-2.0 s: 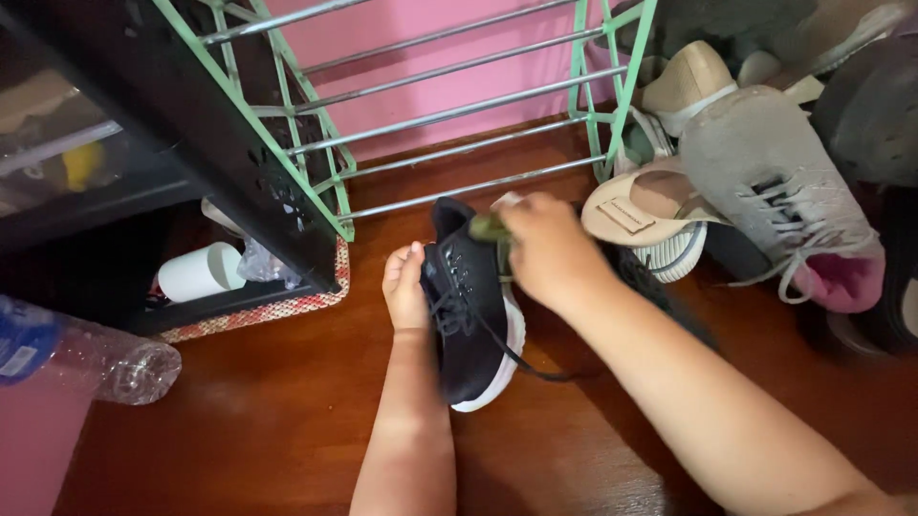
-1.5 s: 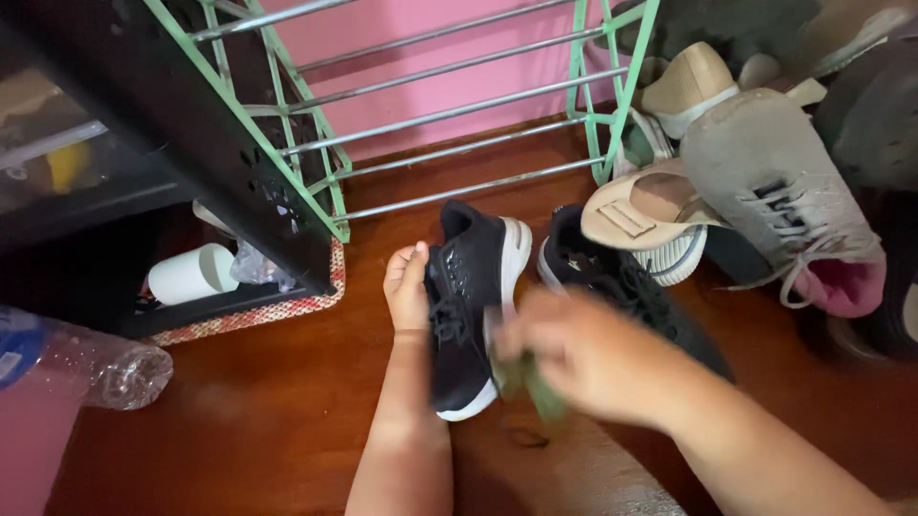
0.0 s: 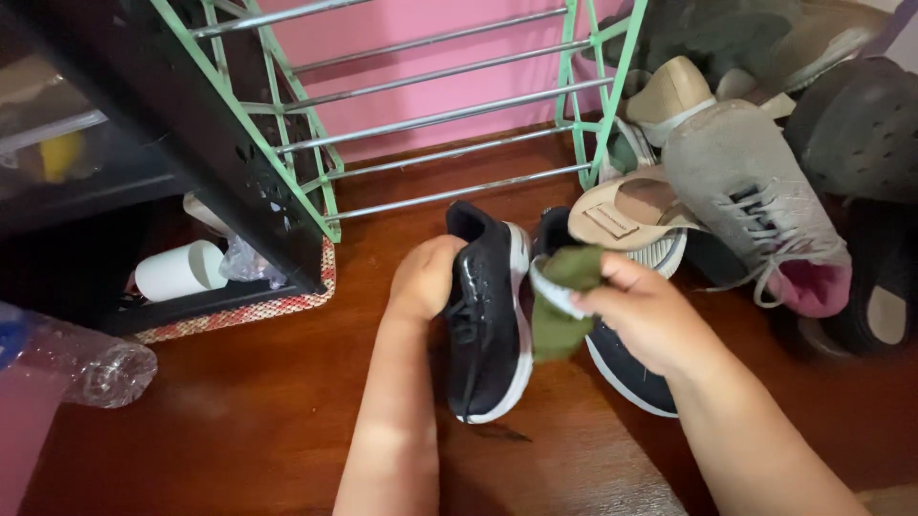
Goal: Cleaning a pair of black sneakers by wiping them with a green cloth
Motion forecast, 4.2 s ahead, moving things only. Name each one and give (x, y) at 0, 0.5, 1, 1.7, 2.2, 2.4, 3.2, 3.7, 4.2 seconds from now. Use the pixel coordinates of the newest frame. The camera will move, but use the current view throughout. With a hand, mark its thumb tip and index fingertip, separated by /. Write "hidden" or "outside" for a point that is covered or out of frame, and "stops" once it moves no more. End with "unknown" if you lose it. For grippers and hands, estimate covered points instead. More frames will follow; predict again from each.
black sneaker with white sole: (488, 312) (490, 240) (501, 255) (475, 245) (443, 228) (452, 235) (446, 254) (477, 270) (472, 259)
green cloth: (562, 298) (596, 221) (500, 159) (498, 224) (462, 287) (496, 385) (490, 334) (520, 225) (522, 402)
left hand: (458, 243)/(469, 246) (479, 248)/(472, 232) (499, 268)/(490, 231) (461, 268)/(475, 234) (402, 227)/(444, 233) (433, 233)/(437, 254) (420, 232)/(426, 220) (460, 228)/(472, 239) (446, 223)/(459, 217)
right hand: (572, 306)/(553, 279) (597, 220)/(603, 183) (539, 174)/(522, 122) (526, 225)/(498, 187) (485, 309)/(463, 270) (513, 359)/(485, 339) (515, 365)/(484, 334) (528, 263)/(497, 215) (546, 399)/(519, 367)

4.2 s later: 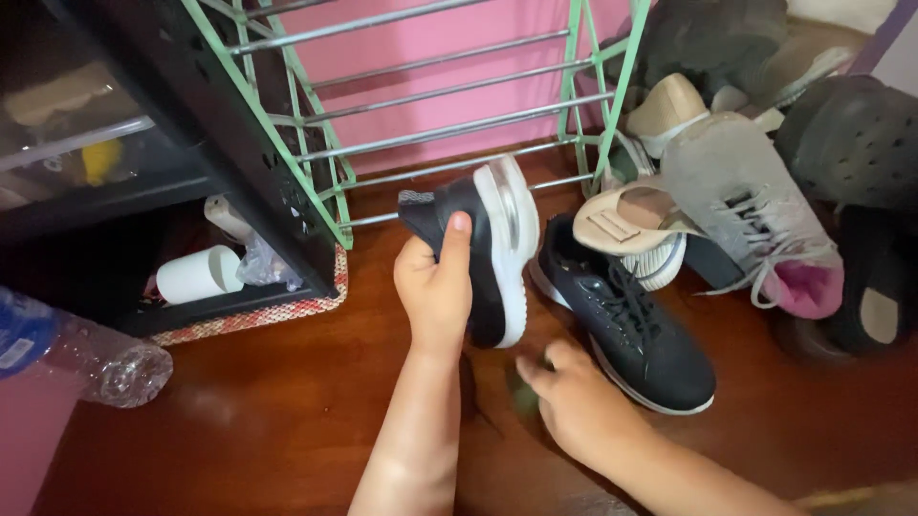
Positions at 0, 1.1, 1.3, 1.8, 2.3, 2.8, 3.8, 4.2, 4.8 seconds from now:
black sneaker with white sole: (480, 255) (498, 264) (482, 259) (440, 270) (446, 295) (453, 297) (456, 298) (452, 302) (519, 216)
green cloth: (525, 396) (565, 318) (538, 281) (507, 275) (482, 285) (525, 327) (521, 309) (527, 301) (600, 231)
left hand: (457, 221)/(469, 216) (461, 228)/(472, 221) (437, 225)/(452, 210) (380, 229)/(394, 219) (437, 234)/(409, 234) (396, 283)/(396, 267) (443, 283)/(421, 272) (441, 252)/(446, 279) (506, 243)/(473, 222)
right hand: (549, 393)/(523, 363) (569, 282)/(554, 264) (560, 286)/(533, 243) (515, 305)/(497, 257) (504, 315)/(487, 266) (541, 341)/(531, 308) (540, 325)/(520, 288) (542, 312)/(524, 267) (627, 242)/(619, 183)

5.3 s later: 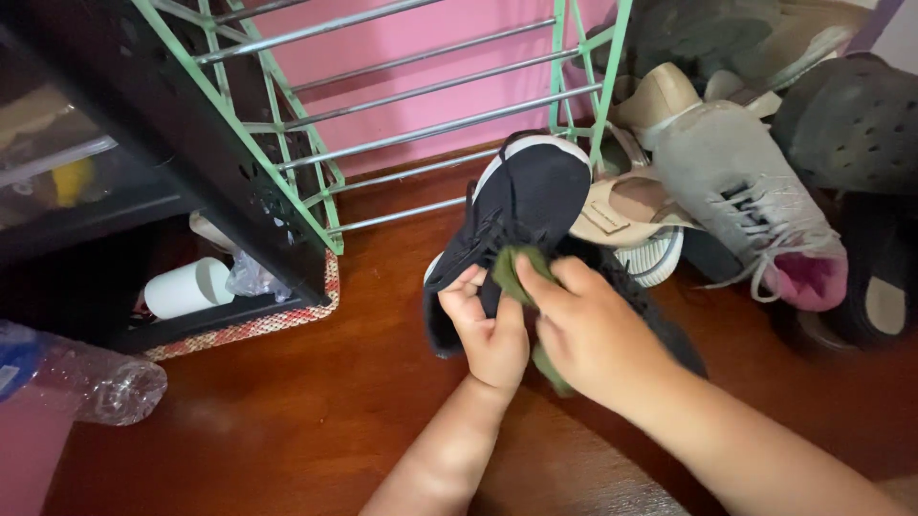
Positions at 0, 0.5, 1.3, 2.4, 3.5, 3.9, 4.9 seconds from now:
black sneaker with white sole: (509, 232) (508, 240) (503, 237) (502, 246) (497, 247) (490, 262) (522, 282)
green cloth: (519, 280) (540, 278) (596, 198) (550, 186) (538, 222) (536, 184) (608, 218)
left hand: (511, 290)/(475, 266) (525, 298)/(492, 281) (519, 289)/(481, 275) (469, 267)/(490, 236) (466, 263)/(482, 238) (539, 286)/(528, 268) (599, 342)/(587, 273)
right hand: (548, 312)/(523, 255) (573, 304)/(544, 253) (618, 225)/(598, 164) (583, 226)/(555, 169) (568, 255)/(537, 200) (536, 226)/(506, 172) (631, 245)/(595, 194)

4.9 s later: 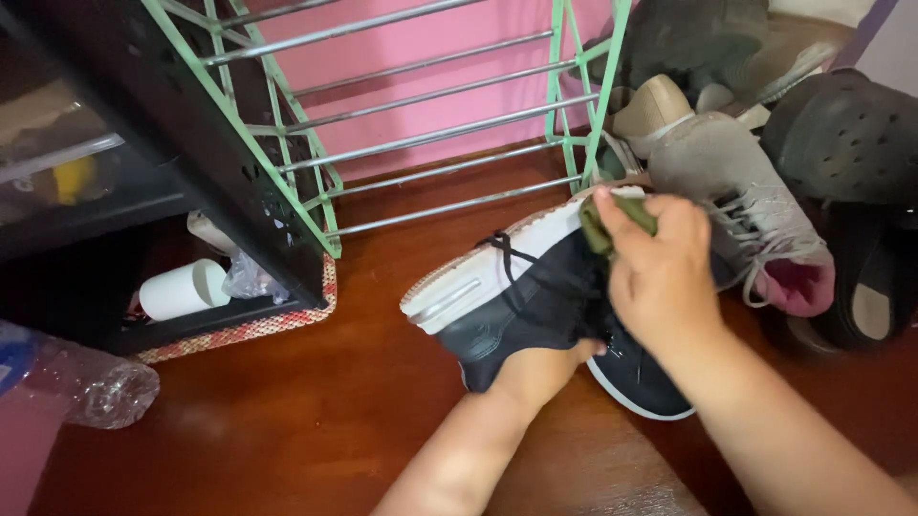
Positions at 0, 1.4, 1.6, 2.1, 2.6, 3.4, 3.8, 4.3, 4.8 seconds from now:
black sneaker with white sole: (524, 284) (523, 279) (512, 284) (520, 281) (521, 277) (494, 276) (478, 278) (463, 323) (484, 333)
green cloth: (608, 221) (642, 220) (567, 248) (625, 235) (511, 362) (576, 391) (550, 410) (558, 412) (558, 412)
left hand: (599, 343)/(587, 275) (585, 343)/(578, 252) (583, 348)/(576, 263) (578, 333)/(573, 279) (571, 314)/(569, 258) (459, 269)/(484, 257) (451, 280)/(468, 273) (443, 332)/(465, 312) (480, 296)/(467, 258)
right hand: (630, 248)/(597, 197) (648, 238)/(624, 192) (585, 276)/(547, 242) (627, 251)/(602, 213) (513, 379)/(480, 353) (599, 402)/(568, 382) (567, 452)/(545, 418) (519, 347)/(482, 245) (486, 420)/(537, 355)

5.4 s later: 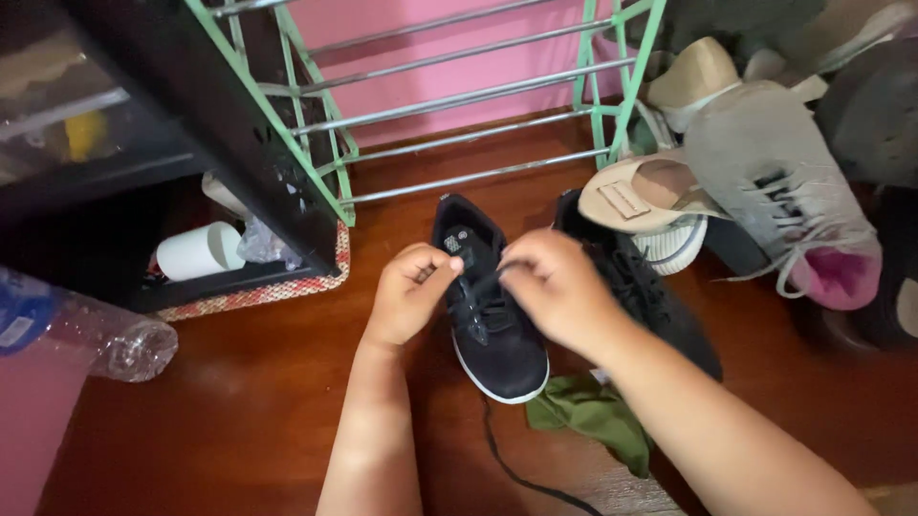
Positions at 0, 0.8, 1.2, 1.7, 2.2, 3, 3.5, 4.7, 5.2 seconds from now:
black sneaker with white sole: (488, 301) (492, 298) (495, 294) (491, 296) (495, 290) (500, 286) (498, 286) (507, 281) (510, 278)
left hand: (455, 265)/(448, 269) (459, 274)/(450, 293) (454, 278)/(453, 240) (467, 293)/(463, 256) (467, 289)/(465, 249) (476, 283)/(475, 273) (402, 252)/(411, 251) (365, 290)/(387, 280) (82, 332)/(162, 292)
right hand: (505, 276)/(506, 266) (490, 281)/(490, 262) (501, 281)/(498, 273) (493, 287)/(492, 282) (493, 283)/(492, 276) (496, 274)/(491, 264) (484, 301)/(481, 261) (531, 282)/(506, 245) (535, 286)/(501, 254)

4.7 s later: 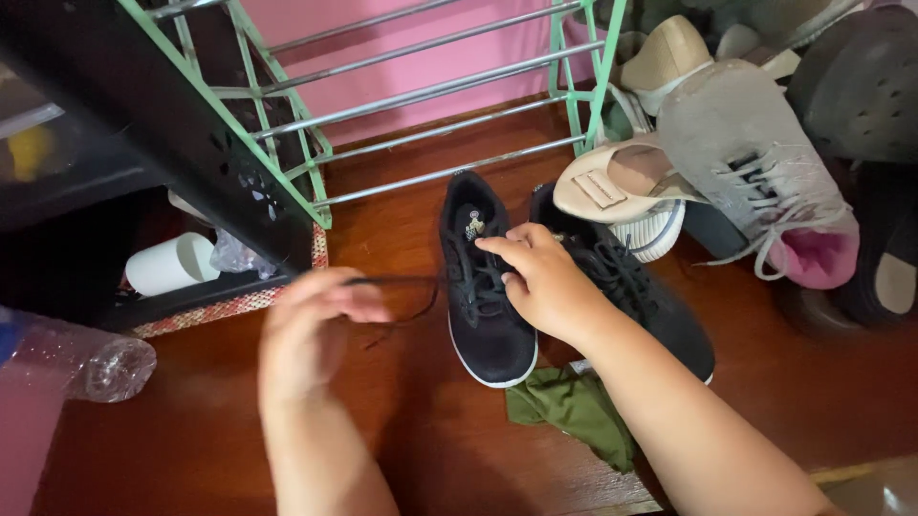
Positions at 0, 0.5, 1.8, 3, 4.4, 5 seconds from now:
left hand: (337, 299)/(359, 288) (20, 368)/(102, 321) (484, 240)/(484, 224) (491, 261)/(489, 261) (488, 262)/(485, 246) (459, 248)/(469, 243)
right hand: (511, 280)/(482, 244) (516, 284)/(479, 253) (492, 261)/(503, 229) (516, 253)/(528, 237) (511, 261)/(511, 257) (567, 243)/(566, 233)

